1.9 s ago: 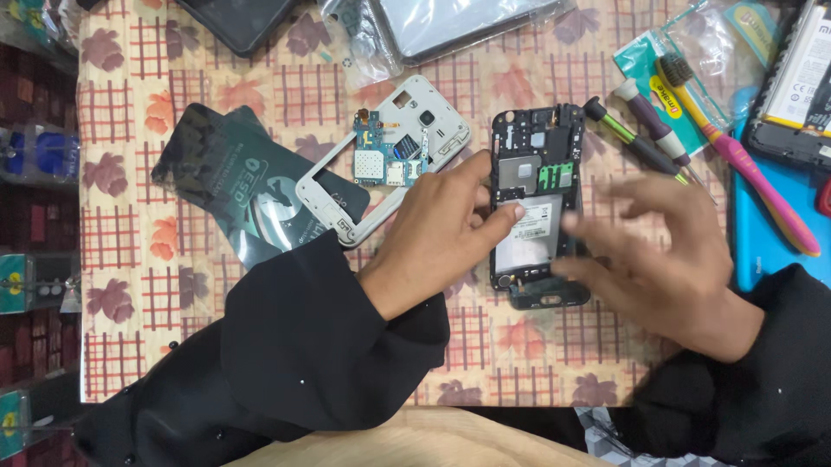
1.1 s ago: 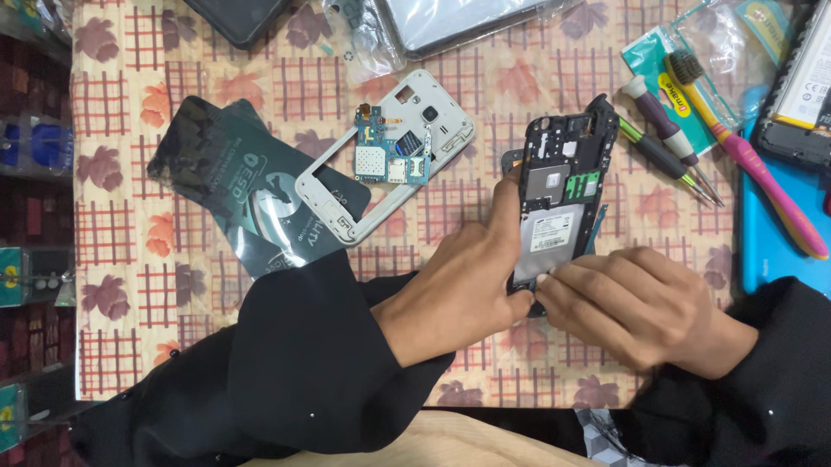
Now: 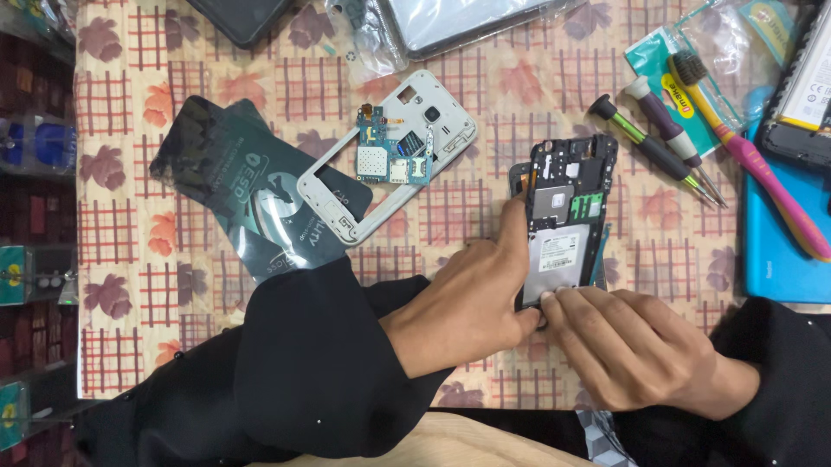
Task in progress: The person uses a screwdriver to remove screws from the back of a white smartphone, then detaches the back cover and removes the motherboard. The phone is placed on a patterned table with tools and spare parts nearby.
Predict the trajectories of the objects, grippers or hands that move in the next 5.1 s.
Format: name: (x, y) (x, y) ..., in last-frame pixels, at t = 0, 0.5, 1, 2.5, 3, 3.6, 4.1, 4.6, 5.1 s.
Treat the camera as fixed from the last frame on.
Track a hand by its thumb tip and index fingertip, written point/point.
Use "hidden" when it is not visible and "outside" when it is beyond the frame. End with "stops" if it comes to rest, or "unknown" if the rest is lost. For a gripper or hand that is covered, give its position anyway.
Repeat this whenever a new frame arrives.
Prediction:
black phone midframe: (567, 223) (568, 224) (556, 203) (494, 114) (541, 197) (565, 228) (545, 174) (543, 152) (516, 162)
pink and yellow toothbrush: (749, 154) (749, 154) (749, 154) (762, 162) (804, 88) (667, 220) (678, 236) (768, 168) (720, 162)
left hand: (535, 319)/(518, 199) (535, 317)/(521, 199) (536, 298)/(522, 169) (500, 192)/(471, 119) (532, 246)/(516, 158) (551, 279)/(554, 189) (535, 233)/(531, 151) (526, 213)/(531, 134) (517, 202)/(510, 139)
right hand: (560, 311)/(556, 284) (555, 314)/(558, 288) (557, 306)/(560, 273) (708, 167)/(709, 160) (773, 96)/(789, 95) (671, 199)/(693, 211) (675, 242)/(682, 228) (736, 187)/(740, 168) (651, 233)/(651, 192)

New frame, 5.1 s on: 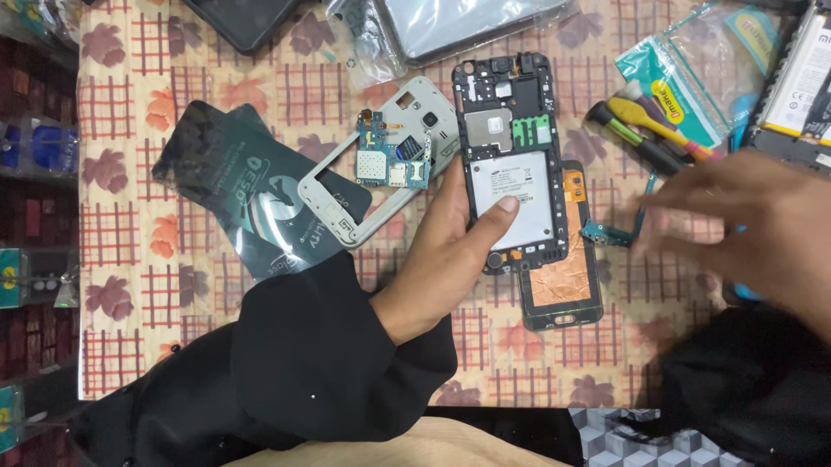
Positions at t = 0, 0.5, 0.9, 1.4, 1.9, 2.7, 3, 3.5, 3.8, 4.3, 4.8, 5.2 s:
black phone midframe: (512, 162) (511, 170) (523, 195) (541, 204) (551, 212) (561, 226) (573, 226) (580, 231) (572, 203) (562, 206) (567, 214) (584, 209)
blue L-shaped sub-board: (623, 236) (619, 292) (569, 306) (565, 303) (565, 303) (578, 315) (583, 320) (586, 315) (598, 302) (594, 304) (601, 301) (610, 299)
left hand: (513, 201)/(506, 140) (517, 210)/(511, 152) (529, 241)/(523, 183) (539, 255)/(533, 199) (544, 262)/(540, 210) (552, 329)/(541, 195) (552, 332)/(540, 191) (563, 323)/(539, 207) (565, 307)/(559, 202) (560, 314)/(563, 210) (556, 316)/(557, 224) (561, 308)/(557, 214)
right hand: (645, 233)/(645, 193) (621, 300)/(622, 273) (595, 312)/(563, 294) (586, 319)/(556, 302) (594, 324)/(561, 309) (602, 338)/(576, 324) (599, 331)/(583, 325) (605, 328)/(580, 327) (622, 318)/(590, 313) (615, 322)/(591, 317) (609, 330)/(586, 324) (613, 318)/(592, 315)

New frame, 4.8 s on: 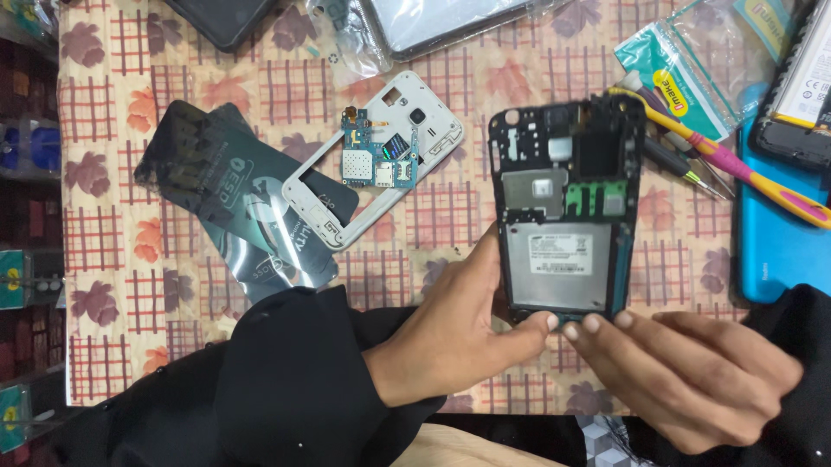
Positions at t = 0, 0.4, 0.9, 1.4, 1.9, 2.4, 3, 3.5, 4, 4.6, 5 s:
black phone midframe: (566, 218) (584, 212) (582, 244) (611, 231) (581, 221) (591, 224) (581, 252) (609, 316) (609, 315) (573, 306) (565, 295)
blue L-shaped sub-board: (600, 311) (610, 308) (596, 340) (627, 338) (597, 324) (584, 315) (595, 345) (633, 432) (621, 417) (587, 392) (587, 385)
blue phone motherboard: (378, 154) (378, 154) (378, 154) (378, 154) (378, 154) (378, 154) (378, 154) (378, 154) (412, 157) (600, 252) (575, 256)
left hand: (553, 326)/(555, 228) (559, 317)/(556, 218) (560, 336)/(561, 263) (580, 340)/(580, 248) (559, 338)/(552, 232) (558, 331)/(554, 244) (566, 341)/(561, 242) (585, 416)/(586, 308) (587, 399)/(585, 298) (560, 372)/(557, 297) (559, 365)/(552, 281)
right hand: (609, 338)/(585, 332) (613, 325)/(592, 323) (716, 279)/(735, 269) (667, 246)/(662, 221) (626, 304)/(631, 218) (602, 309)/(603, 231) (626, 277)/(611, 264) (594, 235)/(574, 180) (451, 182)/(454, 141) (678, 268)/(678, 241) (632, 281)/(616, 230)

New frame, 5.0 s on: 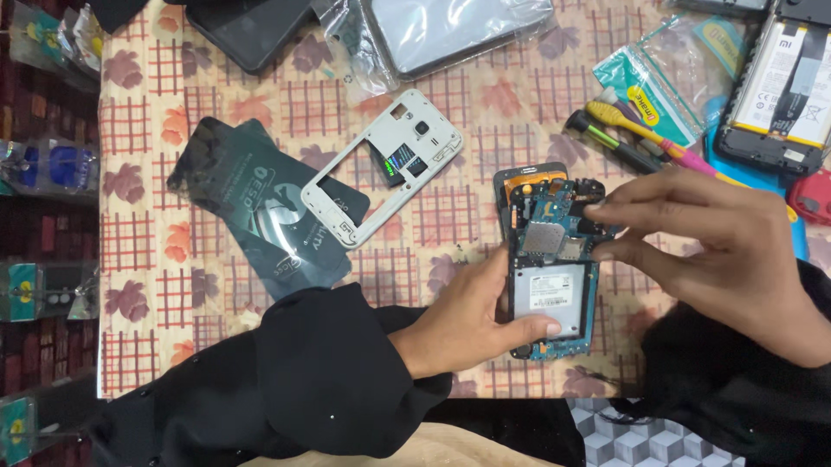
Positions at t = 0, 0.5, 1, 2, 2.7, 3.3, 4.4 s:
black phone midframe: (556, 269) (562, 280) (561, 282) (554, 275) (567, 271) (539, 298) (546, 279)
blue L-shaped sub-board: (578, 345) (575, 356) (571, 357) (570, 341) (581, 326) (571, 362) (588, 344)
blue phone motherboard: (562, 228) (568, 237) (569, 242) (557, 240) (568, 249) (538, 272) (543, 256)
left hand: (552, 329)/(544, 259) (553, 337)/(547, 275) (553, 336)/(555, 269) (549, 325)/(544, 262) (559, 333)/(554, 277) (530, 251)/(530, 215) (512, 232)/(519, 218)
right hand: (611, 251)/(595, 205) (622, 257)/(597, 230) (657, 255)/(592, 248) (578, 269)/(588, 251) (596, 267)/(644, 180) (593, 283)/(580, 196) (618, 268)/(589, 241)

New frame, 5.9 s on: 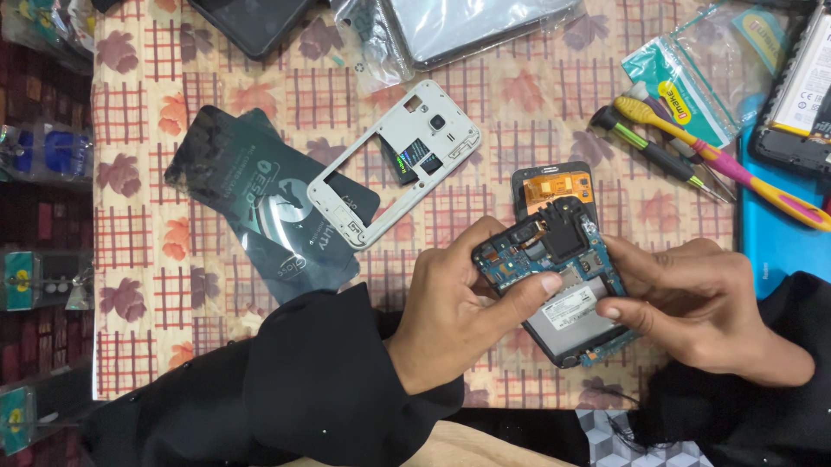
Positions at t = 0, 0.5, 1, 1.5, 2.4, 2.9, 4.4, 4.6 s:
black phone midframe: (558, 283) (560, 280) (556, 272) (548, 266) (556, 263) (548, 266) (559, 278) (562, 283)
blue phone motherboard: (543, 265) (546, 260) (537, 260) (533, 259) (564, 246) (557, 250) (552, 262) (563, 260)
left hand: (551, 285)/(535, 263) (553, 281)/(535, 256) (551, 288)/(518, 274) (550, 279)/(514, 257) (558, 264)/(534, 232) (554, 260)/(549, 200) (581, 293)/(595, 244) (561, 283)/(567, 226)
right hand: (609, 307)/(604, 241) (610, 308)/(609, 238) (605, 278)/(624, 236) (616, 275)/(631, 235) (597, 293)/(602, 257) (592, 292)/(601, 264) (589, 301)/(599, 271) (599, 293)/(598, 269)

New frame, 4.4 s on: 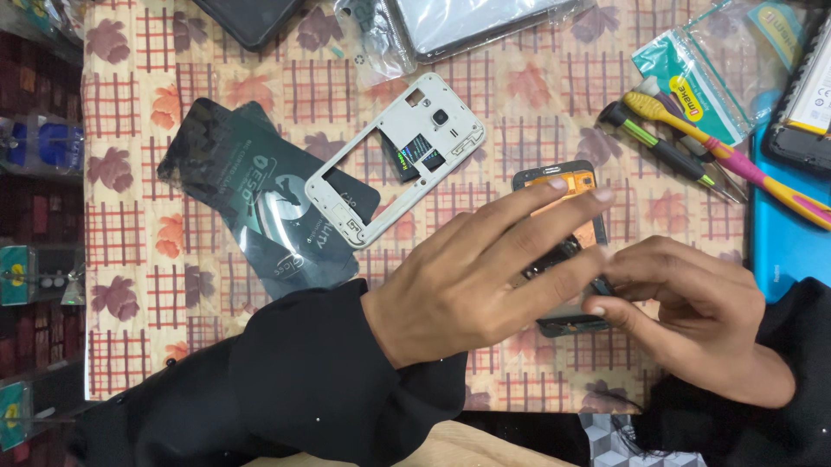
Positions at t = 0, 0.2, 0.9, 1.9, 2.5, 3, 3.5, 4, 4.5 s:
black phone midframe: (565, 275) (568, 280) (564, 287) (582, 260) (575, 255) (580, 254) (555, 229) (561, 235) (552, 235)
blue L-shaped sub-board: hidden hidden hidden (602, 312) (607, 318) (585, 329) (591, 309) (594, 309) (583, 319)
blue phone motherboard: (558, 258) (570, 257) (564, 265) (579, 252) (575, 239) (580, 229) (552, 196) (559, 206) (551, 198)
copper-backed phone display panel: (575, 227) (575, 227) (566, 228) (548, 191) (548, 191) (548, 191) hidden hidden hidden
left hand: (589, 292)/(605, 241) (568, 280)/(576, 222) (561, 292)/(545, 227) (522, 234)/(541, 213) (551, 248)/(557, 189) (557, 281)/(549, 241) (536, 245)/(539, 222) (544, 253)/(541, 217) (537, 247)/(537, 210)
right hand: (595, 299)/(606, 268) (606, 290)/(604, 265) (612, 281)/(607, 271) (639, 285)/(639, 259) (634, 269)/(625, 246) (610, 275)/(610, 249) (573, 325)/(557, 219) (565, 325)/(553, 238) (584, 335)/(556, 223)

